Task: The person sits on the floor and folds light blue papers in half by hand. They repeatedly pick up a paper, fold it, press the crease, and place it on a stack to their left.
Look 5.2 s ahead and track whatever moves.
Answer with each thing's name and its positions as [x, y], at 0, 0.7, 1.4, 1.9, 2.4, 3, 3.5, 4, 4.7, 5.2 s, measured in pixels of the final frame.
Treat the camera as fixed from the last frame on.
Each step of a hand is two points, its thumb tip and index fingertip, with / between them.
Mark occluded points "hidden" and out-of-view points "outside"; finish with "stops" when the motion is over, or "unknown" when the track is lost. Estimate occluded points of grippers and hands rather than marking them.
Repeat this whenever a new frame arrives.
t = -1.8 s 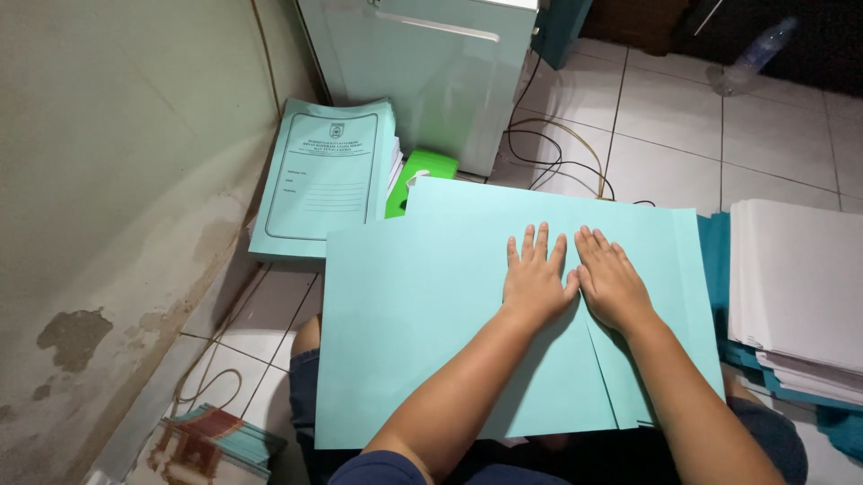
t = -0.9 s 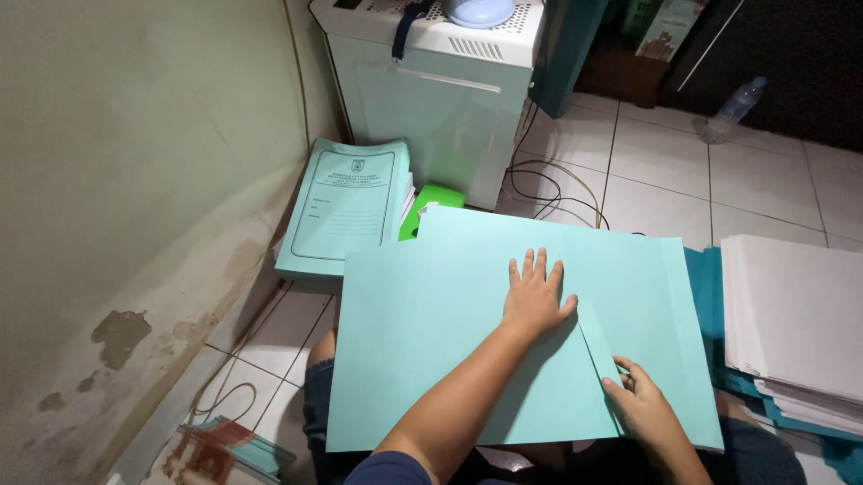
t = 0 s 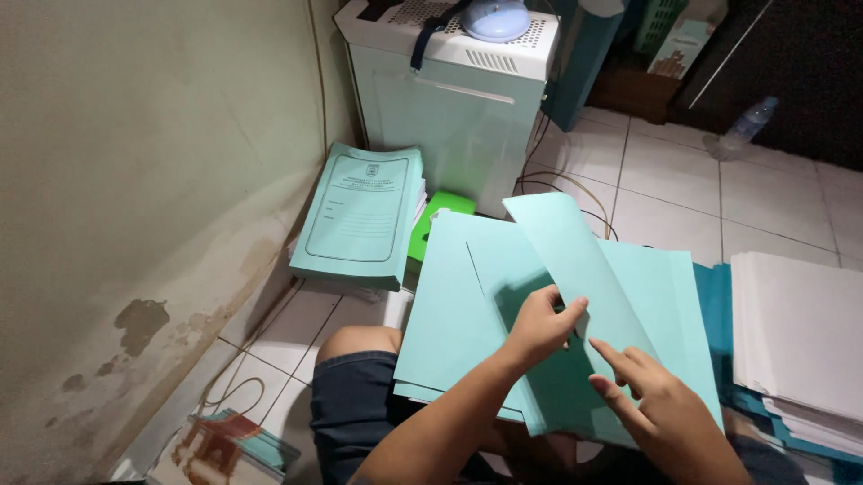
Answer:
light blue printed folder sheet: [573, 310] [539, 328] [536, 327] [532, 330] [535, 330] [540, 328] [544, 336] [543, 341] stops
left hand: [584, 299]/[577, 314] [488, 325]/[465, 275] [592, 300]/[592, 273] [567, 293]/[559, 263] [568, 294]/[561, 262] [566, 296]/[562, 265] [568, 291]/[556, 260] [561, 288]/[554, 262] [561, 285]/[549, 257] [559, 286]/[545, 258]
right hand: [595, 379]/[590, 337] [588, 384]/[601, 345] [595, 360]/[603, 323] [570, 257]/[573, 237] [587, 337]/[598, 307] [620, 383]/[623, 356] [591, 363]/[605, 328] [566, 264]/[574, 242] [607, 397]/[613, 354] [578, 278]/[583, 249]

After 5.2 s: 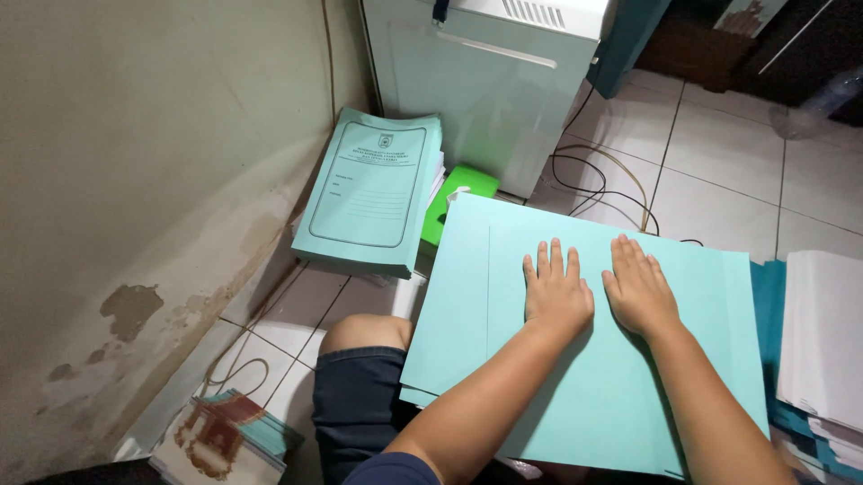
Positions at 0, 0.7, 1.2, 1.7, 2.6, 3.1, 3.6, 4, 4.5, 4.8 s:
light blue printed folder sheet: [566, 344] [577, 344] [582, 342] [621, 295] [433, 135] [371, 171] [359, 172] [363, 171] [372, 183] [372, 183]
left hand: [584, 282]/[571, 248] [620, 442]/[624, 363] outside/[593, 438] [556, 367]/[564, 385] [326, 217]/[332, 221] [302, 224]/[309, 227] [293, 219]/[274, 230] [299, 213]/[291, 224] [401, 222]/[394, 211] [606, 348]/[602, 331]
right hand: [607, 273]/[616, 240] [651, 415]/[671, 374] [712, 403]/[682, 375] [632, 378]/[635, 373] [465, 224]/[463, 206] [415, 208]/[428, 176] [388, 205]/[421, 176] [374, 209]/[409, 194] [586, 322]/[588, 297] [714, 412]/[738, 388]

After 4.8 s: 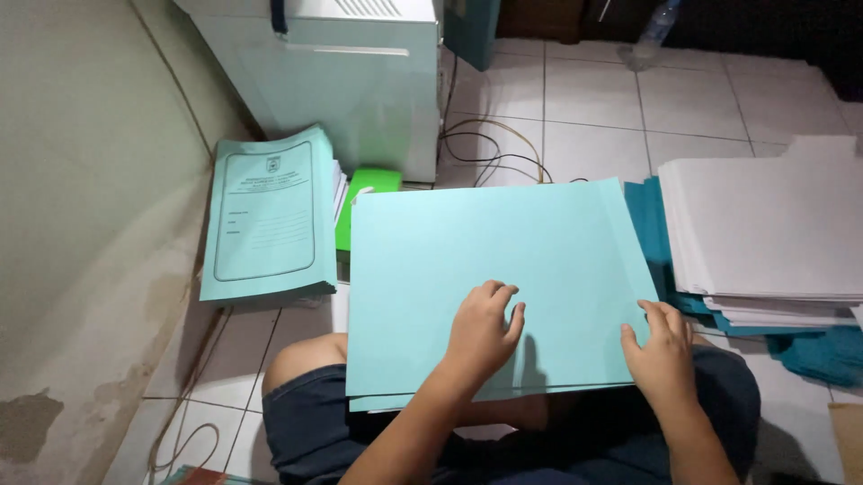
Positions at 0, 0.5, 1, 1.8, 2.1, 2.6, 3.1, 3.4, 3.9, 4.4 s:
light blue folder sheet: [492, 290] [501, 288] [510, 285] [513, 286] [515, 288] [524, 290] [521, 288] [525, 288] [521, 283] [520, 282]
stack of unfolded light blue sheets: [492, 294] [491, 291] [504, 288] [511, 289] [514, 290] [524, 294] stops
left hand: [520, 306]/[516, 291] [499, 308]/[494, 295] [400, 332]/[348, 323] [403, 330]/[353, 320] [408, 333]/[353, 318] [411, 337]/[348, 303] [406, 334]/[353, 292] [404, 332]/[351, 293] [406, 330]/[362, 300] [406, 331]/[367, 304]
right hand: [628, 329]/[641, 302] [619, 332]/[674, 302] [641, 330]/[670, 308] [645, 332]/[674, 318] [652, 334]/[673, 321] [651, 337]/[672, 316] [659, 331]/[660, 313] [663, 334]/[672, 311] [656, 338]/[666, 322] [643, 339]/[665, 299]

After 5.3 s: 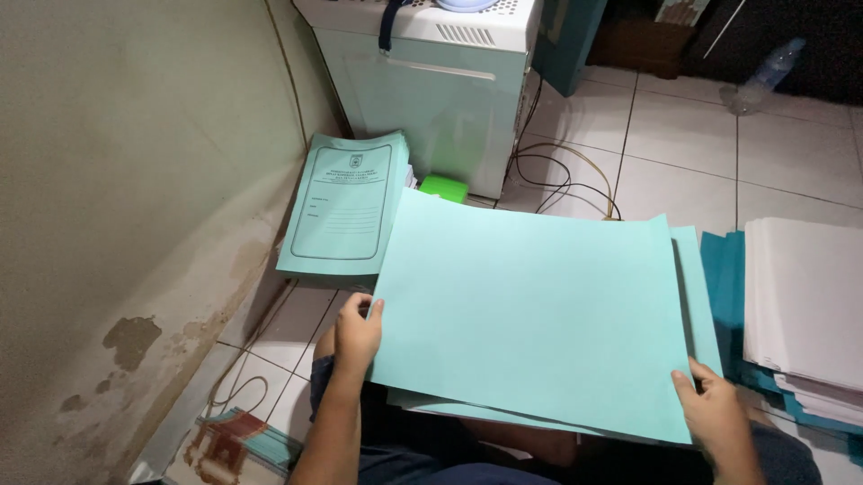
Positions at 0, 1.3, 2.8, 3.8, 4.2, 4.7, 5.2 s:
light blue folder sheet: [529, 313] [477, 311] [475, 316] [479, 318] [485, 310] [489, 317] [601, 276]
left hand: [379, 301]/[376, 305] [589, 309]/[587, 270] [596, 298]/[581, 258] [582, 293]/[582, 258] [604, 305]/[581, 257] [590, 302]/[590, 270] [571, 305]/[591, 322]
right hand: [677, 373]/[679, 360] [605, 358]/[594, 320] [611, 370]/[610, 328] [604, 331]/[606, 294] [613, 387]/[620, 372] [623, 364]/[620, 357] [651, 373]/[628, 324]

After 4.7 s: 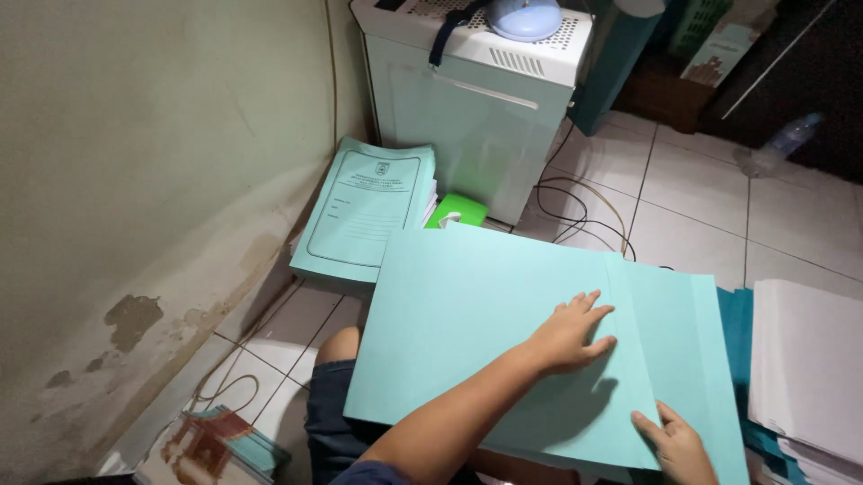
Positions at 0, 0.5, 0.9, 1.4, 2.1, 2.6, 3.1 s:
light blue folder sheet: [499, 344] [628, 317] [549, 338] [537, 344] [529, 341] [521, 343] [521, 338]
left hand: [612, 342]/[612, 309] [602, 343]/[617, 362] [507, 334]/[487, 329] [492, 345]/[478, 339] [599, 317]/[602, 288] [581, 306]/[585, 280] [563, 290]/[559, 263]
right hand: [635, 410]/[630, 402] [672, 423]/[654, 369] [602, 407]/[618, 374] [578, 405]/[609, 376] [581, 422]/[603, 381] [582, 340]/[586, 306] [584, 398]/[591, 361]

